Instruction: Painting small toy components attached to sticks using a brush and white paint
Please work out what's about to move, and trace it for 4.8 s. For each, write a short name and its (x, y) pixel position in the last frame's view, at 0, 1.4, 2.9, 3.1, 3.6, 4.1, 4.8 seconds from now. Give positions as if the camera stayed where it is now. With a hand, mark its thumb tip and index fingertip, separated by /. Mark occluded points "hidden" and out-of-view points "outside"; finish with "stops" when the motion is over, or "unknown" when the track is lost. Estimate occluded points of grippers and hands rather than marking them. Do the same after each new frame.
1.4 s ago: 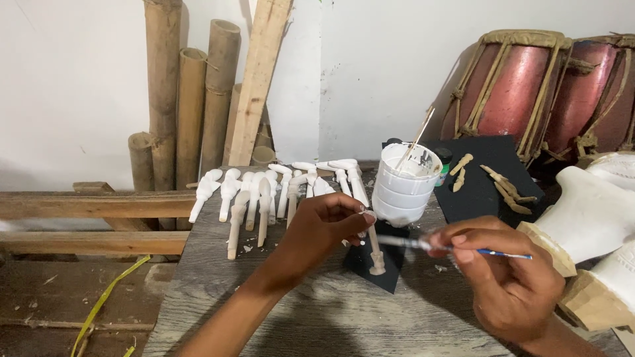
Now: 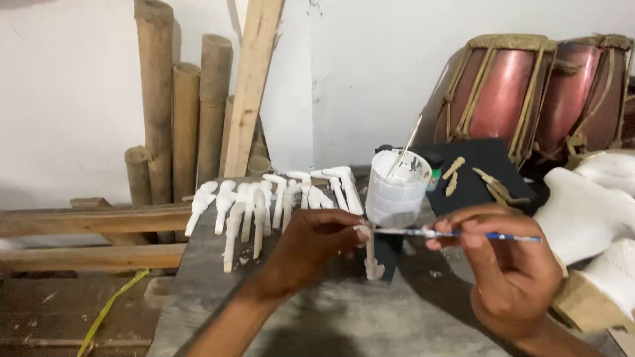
thin blue-handled paintbrush: (456, 234) (431, 147) (432, 140) (415, 150) (447, 136) (462, 152) (435, 143)
small carved wooden puppet arm: (371, 251) (364, 232) (366, 236) (365, 235) (365, 236) (364, 235) (371, 245)
left hand: (367, 235)/(369, 230) (358, 217)/(359, 214) (360, 216)/(361, 216) (359, 216)/(360, 216) (358, 216)/(358, 213) (358, 216)/(361, 212) (363, 231)/(368, 223)
right hand: (472, 237)/(474, 228) (424, 155)/(421, 146) (422, 147)/(422, 143) (409, 162)/(408, 161) (451, 118)/(458, 117) (475, 138)/(478, 136) (431, 139)/(431, 139)

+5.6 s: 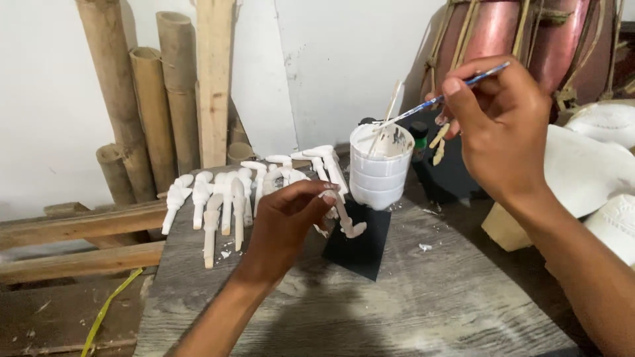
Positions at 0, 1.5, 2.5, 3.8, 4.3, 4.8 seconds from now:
thin blue-handled paintbrush: (437, 100) (426, 188) (431, 205) (427, 207) (427, 213) (417, 217)
right hand: (450, 77)/(454, 81) (437, 187)/(444, 176) (419, 215)/(431, 197) (426, 214)/(431, 204) (416, 220)/(420, 210) (413, 224)/(410, 218)

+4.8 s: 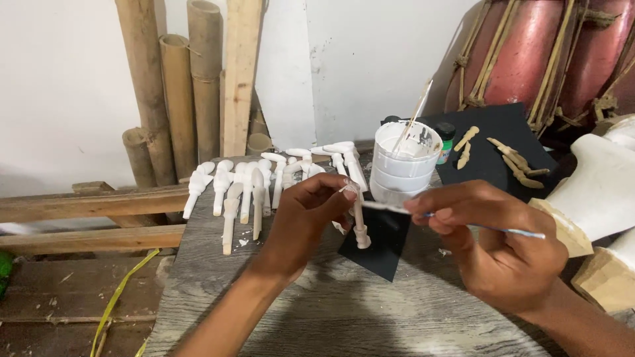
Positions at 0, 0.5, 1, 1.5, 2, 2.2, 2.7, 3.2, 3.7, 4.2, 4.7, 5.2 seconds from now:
thin blue-handled paintbrush: (449, 219) (444, 242) (449, 226) (452, 226) (459, 216) (462, 221) (456, 225) (453, 228) (437, 231) (433, 237) (428, 237) (427, 233)
small carved wooden puppet arm: (358, 218) (362, 219) (364, 225) (370, 228) (378, 225) (377, 228) (372, 230) (370, 234) (364, 235) (363, 234) stops
left hand: (352, 194)/(353, 192) (355, 194)/(353, 200) (358, 198)/(357, 204) (362, 204)/(357, 215) (359, 200)/(363, 208) (362, 203)/(361, 209) (360, 202)/(362, 208) (363, 204)/(359, 215) (359, 201)/(351, 216) (358, 201)/(351, 213) (356, 199)/(352, 213) (354, 193)/(351, 212)
right hand: (445, 227)/(441, 220) (431, 244)/(428, 239) (441, 236)/(441, 228) (443, 225)/(443, 220) (458, 217)/(450, 212) (453, 214)/(455, 212) (446, 226)/(442, 222) (444, 231)/(442, 226) (438, 242)/(423, 233) (423, 245)/(412, 239) (418, 242)/(409, 241) (424, 245)/(409, 239)

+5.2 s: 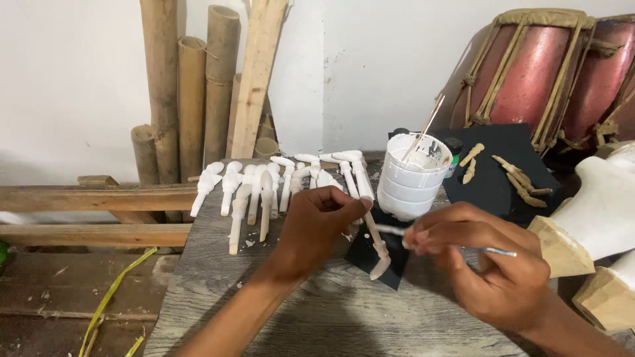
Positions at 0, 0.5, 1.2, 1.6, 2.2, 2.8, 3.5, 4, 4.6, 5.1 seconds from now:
thin blue-handled paintbrush: (444, 240) (438, 250) (445, 243) (460, 237) (468, 232) (473, 237) (466, 222) (463, 216) (455, 231) (452, 233)
small carved wooden puppet arm: (375, 235) (373, 236) (375, 238) (380, 235) (392, 232) (391, 235) (388, 236) (386, 236) (382, 234) (369, 241)
left hand: (368, 200)/(364, 217) (368, 205)/(359, 222) (369, 205)/(363, 220) (372, 204)/(370, 217) (377, 215)/(380, 216) (376, 213)/(379, 213) (375, 214)/(376, 215) (372, 211)/(375, 213) (370, 205)/(369, 210) (371, 212)/(367, 219)
right hand: (442, 251)/(425, 245) (426, 252)/(414, 248) (435, 247)/(424, 239) (448, 235)/(440, 230) (462, 235)/(453, 228) (463, 243)/(459, 237) (461, 223)/(451, 223) (460, 218)/(447, 217) (446, 236)/(439, 230) (451, 243)/(438, 236)

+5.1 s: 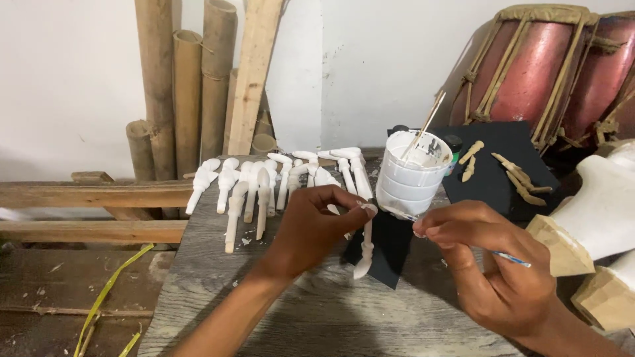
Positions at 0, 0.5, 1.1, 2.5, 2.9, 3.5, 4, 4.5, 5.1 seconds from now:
thin blue-handled paintbrush: (453, 234) (456, 243) (457, 237) (415, 140) (421, 131) (494, 113) (511, 126) (516, 158) (468, 189)
small carved wooden puppet arm: (367, 240) (373, 236) (376, 240) (372, 238) (372, 238) (380, 233) (377, 230) (382, 232) (381, 237)
left hand: (370, 211)/(366, 217) (372, 209)/(363, 209) (371, 206)/(368, 205) (373, 211)/(375, 199) (373, 211)/(374, 201) (374, 209)/(374, 205) (373, 207)/(370, 202) (370, 203)/(374, 202) (372, 211)/(374, 205)
right hand: (452, 243)/(439, 237) (455, 250)/(443, 245) (446, 239)/(439, 232) (417, 151)/(415, 156) (430, 129)/(424, 129) (530, 88)/(531, 98) (544, 100)/(549, 93) (530, 148)/(557, 133) (477, 191)/(503, 175)

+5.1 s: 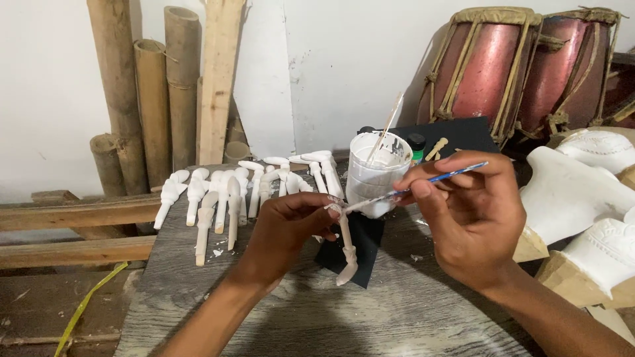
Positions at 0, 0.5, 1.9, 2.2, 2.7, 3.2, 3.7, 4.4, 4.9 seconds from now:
thin blue-handled paintbrush: (417, 186) (413, 196) (406, 203) (411, 200) (411, 204) (405, 209) (407, 211) (404, 206) (413, 205)
left hand: (335, 213)/(338, 207) (331, 206)/(338, 203) (332, 206)/(333, 202) (331, 205)/(334, 200) (328, 203)/(333, 199) (327, 202)/(328, 196) (330, 203)/(333, 200) (330, 206)/(328, 197) (332, 211)/(331, 204)
right hand: (424, 188)/(447, 172) (422, 195)/(442, 183) (412, 202)/(430, 195) (421, 201)/(442, 192) (420, 207)/(441, 200) (411, 211)/(429, 200) (411, 208)/(426, 194) (406, 203)/(419, 185) (418, 206)/(437, 193)

